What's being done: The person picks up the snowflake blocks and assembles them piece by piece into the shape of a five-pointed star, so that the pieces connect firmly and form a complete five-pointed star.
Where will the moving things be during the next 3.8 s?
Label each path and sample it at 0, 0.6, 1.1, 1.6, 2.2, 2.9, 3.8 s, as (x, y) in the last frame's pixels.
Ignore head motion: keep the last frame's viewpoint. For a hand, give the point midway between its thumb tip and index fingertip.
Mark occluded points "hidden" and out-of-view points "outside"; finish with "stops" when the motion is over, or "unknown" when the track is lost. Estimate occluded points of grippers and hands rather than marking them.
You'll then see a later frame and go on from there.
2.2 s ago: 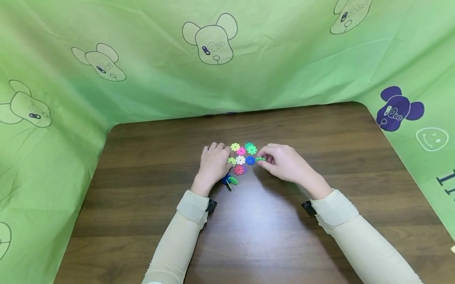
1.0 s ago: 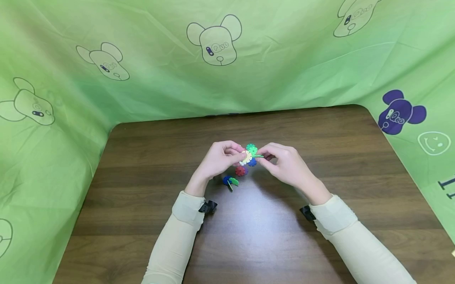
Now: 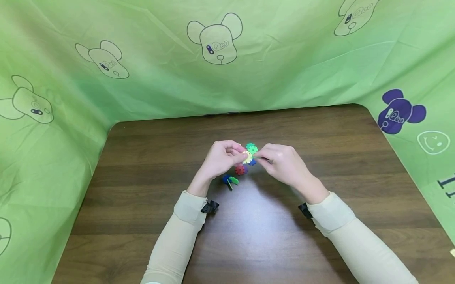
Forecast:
light green snowflake block: (256, 156) (251, 154) (243, 145) (242, 145) (244, 146) stops
yellow snowflake block: (248, 158) (243, 154) (234, 148) (234, 148) (237, 149) (238, 149) (240, 152)
blue snowflake block: (252, 162) (252, 162) (252, 162) (250, 161) (249, 151) (245, 152) (245, 153)
left hand: (258, 155) (252, 151) (243, 145) (244, 145) (248, 144) (249, 144) (251, 147)

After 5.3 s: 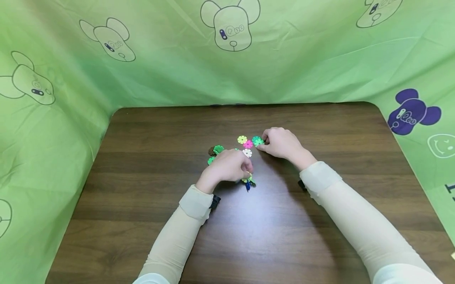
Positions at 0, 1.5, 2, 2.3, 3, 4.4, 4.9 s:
light green snowflake block: (258, 142) (264, 148) (263, 148) (261, 149) (259, 151) (248, 142) (251, 140)
red snowflake block: hidden (246, 163) (249, 151) (251, 152) (251, 153) (240, 146) (243, 145)
left hand: (263, 174) (259, 163) (261, 150) (262, 150) (263, 150) (252, 142) (254, 141)
right hand: (273, 144) (278, 151) (277, 150) (276, 152) (274, 154) (268, 140) (273, 142)

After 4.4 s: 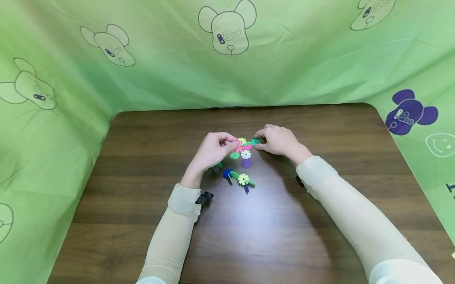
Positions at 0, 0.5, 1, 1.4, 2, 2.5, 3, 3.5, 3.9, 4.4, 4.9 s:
light green snowflake block: (247, 144) (249, 141) (251, 138) (251, 137) (254, 142) (252, 141) (243, 135) (242, 134) (242, 134) (244, 136) (246, 137)
teal green snowflake block: (255, 142) (258, 144) (264, 141) (261, 144) (257, 148) (254, 148) (246, 142) (244, 141) (244, 141) (246, 143) (247, 144)
yellow snowflake block: (242, 140) (242, 140) (242, 140) (242, 140) (242, 140) (242, 140) (242, 140) (242, 140) (242, 140) (246, 139) (255, 134)
right hand: (267, 142) (272, 144) (276, 141) (274, 147) (270, 151) (265, 150) (268, 145) (259, 140) (255, 142) (258, 139) (269, 133)

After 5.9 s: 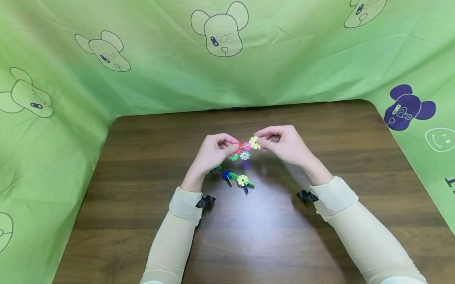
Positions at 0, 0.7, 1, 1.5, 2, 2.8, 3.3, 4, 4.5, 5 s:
light green snowflake block: (250, 185) (250, 185) (250, 185) (250, 185) (251, 183) (265, 128) (263, 128) (264, 130) (260, 136) (256, 138)
yellow snowflake block: (242, 181) (242, 181) (242, 181) (242, 181) (242, 180) (263, 119) (261, 119) (262, 121) (257, 127) (254, 130)
blue snowflake block: (246, 190) (246, 190) (246, 190) (246, 190) (245, 190) (256, 127) (255, 127) (256, 130) (252, 137) (249, 139)
light green snowflake block: (246, 145) (247, 144) (244, 143) (236, 138) (237, 138) (240, 138) (241, 141) (242, 143) (237, 145) hidden
red snowflake block: (238, 148) (239, 148) (236, 146) (228, 142) (229, 142) (232, 142) (234, 144) (235, 146) (228, 146) (224, 144)
teal green snowflake block: hidden hidden (244, 149) (237, 145) (238, 145) (241, 146) (242, 148) (242, 150) (234, 152) (233, 155)
yellow snowflake block: (255, 142) (255, 141) (253, 138) (244, 133) (245, 133) (248, 135) (250, 136) (250, 138) (245, 144) (242, 148)
left hand: (251, 146) (252, 145) (249, 142) (241, 138) (241, 139) (244, 141) (246, 142) (247, 143) (244, 141) (253, 144)
right hand: (269, 140) (269, 138) (269, 130) (259, 169) (257, 180) (278, 121) (277, 121) (277, 123) (272, 128) (268, 132)

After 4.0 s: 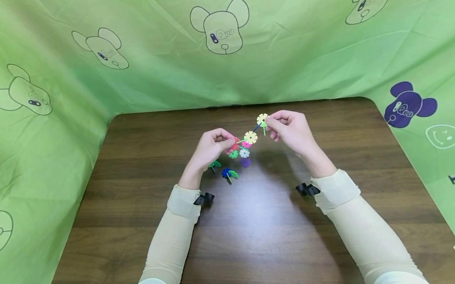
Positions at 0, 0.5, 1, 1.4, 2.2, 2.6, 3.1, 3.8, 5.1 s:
light green snowflake block: (264, 129) (260, 135) (256, 137) (254, 141) (249, 135) (241, 127) (240, 126) (239, 124) (234, 133)
yellow snowflake block: (262, 120) (257, 126) (254, 128) (251, 132) (247, 127) (236, 118) (235, 117) (233, 114) (224, 127)
blue snowflake block: (256, 129) (252, 136) (249, 138) (247, 142) (242, 135) (233, 127) (232, 126) (231, 124) hidden
light green snowflake block: (242, 141) (237, 143) hidden hidden hidden hidden hidden hidden (226, 152)
red snowflake block: (235, 144) (228, 145) (224, 142) (225, 144) (219, 140) (213, 135) (214, 135) hidden (222, 159)
teal green snowflake block: (242, 148) (234, 150) (234, 153) (234, 155) (230, 149) (224, 144) (225, 145) (225, 144) (231, 156)
yellow snowflake block: (250, 137) (245, 143) (243, 146) (242, 149) (237, 141) (231, 135) (231, 134) (230, 132) (230, 144)
purple snowflake block: (245, 163) (245, 163) (245, 163) (245, 163) (245, 163) (245, 163) (245, 163) (251, 134) (242, 136)
left hand: (247, 141) (245, 139) (254, 143) (254, 144) (249, 137) (241, 130) (241, 131) (240, 129) (247, 127)
right hand: (278, 121) (273, 127) (268, 130) (267, 134) (264, 129) (261, 162) (261, 165) (265, 133) (257, 134)

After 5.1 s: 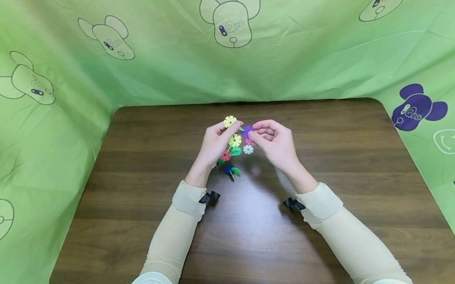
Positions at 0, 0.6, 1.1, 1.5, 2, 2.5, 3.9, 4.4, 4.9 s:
light green snowflake block: (240, 129) (240, 131) (237, 129) (223, 125) (221, 123) (223, 125) (238, 127) (238, 127) (239, 132)
yellow snowflake block: (230, 122) (230, 125) (226, 122) (213, 118) (211, 117) (213, 118) (228, 123) (228, 122) (229, 129)
light green snowflake block: (230, 148) (229, 150) (226, 148) (213, 144) (210, 143) (212, 144) (232, 148) (231, 148) (234, 155)
red snowflake block: (226, 155) (225, 156) (221, 154) (208, 151) (206, 151) (208, 151) (228, 156) (228, 156) (231, 161)
teal green snowflake block: (235, 152) (235, 155) (231, 154) (218, 148) (217, 148) (218, 148) (238, 153) (237, 153) (240, 157)
yellow snowflake block: (235, 140) (235, 143) (231, 141) (218, 137) (215, 136) (217, 137) (235, 140) (235, 140) (238, 148)
purple snowflake block: (247, 133) (247, 134) (242, 132) (229, 128) (227, 127) (229, 128) (245, 129) (244, 130) (247, 133)
blue and green snowflake block assembly: (232, 171) (232, 171) (232, 171) (232, 171) (232, 171) (231, 174) (261, 117) (261, 124) (262, 126)
left hand: (253, 124) (254, 128) (250, 125) (236, 123) (234, 120) (236, 122) (251, 123) (253, 124) (258, 133)
right hand: (263, 131) (263, 134) (259, 130) (254, 135) (250, 163) (247, 170) (277, 119) (279, 129) (280, 132)

